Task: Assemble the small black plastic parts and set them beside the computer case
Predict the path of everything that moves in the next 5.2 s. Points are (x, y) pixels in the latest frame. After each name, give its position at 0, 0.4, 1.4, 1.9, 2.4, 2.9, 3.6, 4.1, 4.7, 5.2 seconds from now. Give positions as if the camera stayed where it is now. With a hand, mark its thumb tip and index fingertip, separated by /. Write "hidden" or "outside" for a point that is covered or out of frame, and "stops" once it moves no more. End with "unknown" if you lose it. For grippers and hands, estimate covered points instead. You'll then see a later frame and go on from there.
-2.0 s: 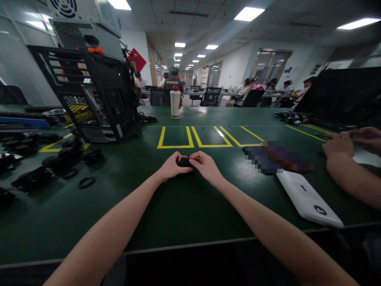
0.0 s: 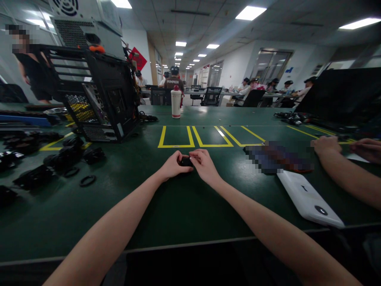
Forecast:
left hand: (192, 169)/(182, 161) (191, 168)/(182, 161) (192, 169)/(181, 162) (191, 169)/(181, 161) (191, 169)/(181, 161) (191, 169)/(181, 161) (191, 169)/(181, 162) (191, 168)/(182, 161) (192, 169)/(188, 155) (192, 170)/(191, 155)
right hand: (192, 158)/(189, 154) (192, 164)/(190, 154) (192, 159)/(190, 157) (192, 161)/(191, 158) (191, 162)/(190, 157) (192, 161)/(190, 157) (193, 158)/(190, 158) (192, 161)/(190, 158) (192, 165)/(190, 157) (192, 166)/(190, 156)

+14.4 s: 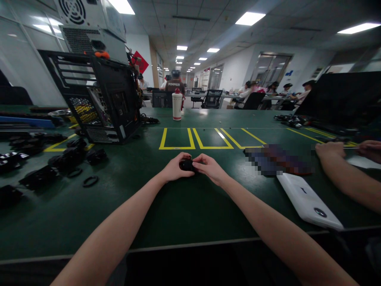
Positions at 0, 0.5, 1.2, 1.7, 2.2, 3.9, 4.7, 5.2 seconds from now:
black threaded plastic body: (186, 165) (186, 166) (186, 165) (185, 166) (183, 166) hidden hidden (165, 170)
black plastic ring nut: hidden hidden (193, 164) (198, 171) (200, 174) (234, 194) (234, 195) (200, 174)
right hand: (194, 165)/(194, 162) (194, 167)/(194, 162) (194, 169)/(193, 160) (203, 169)/(198, 160) (210, 168)/(205, 163) (236, 196)/(230, 188) (234, 196)/(228, 188) (197, 184)/(191, 169)

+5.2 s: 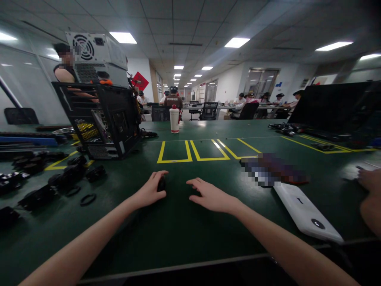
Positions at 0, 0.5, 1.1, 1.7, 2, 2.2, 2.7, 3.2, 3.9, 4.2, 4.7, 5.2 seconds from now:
black threaded plastic body: (161, 184) (178, 175) stops
black plastic ring nut: (195, 188) (186, 176) stops
left hand: (164, 192)/(168, 173) (186, 183)/(181, 168) (186, 182)/(182, 167) (187, 184)/(183, 173) stops
right hand: (191, 198)/(186, 183) (188, 176)/(185, 170) (188, 177)/(186, 169) (188, 177)/(187, 170) (188, 178)/(186, 170) (190, 174)/(187, 171) (187, 176)/(186, 169) (189, 175)/(188, 169) (187, 178)/(186, 170) (188, 176)/(187, 170) stops

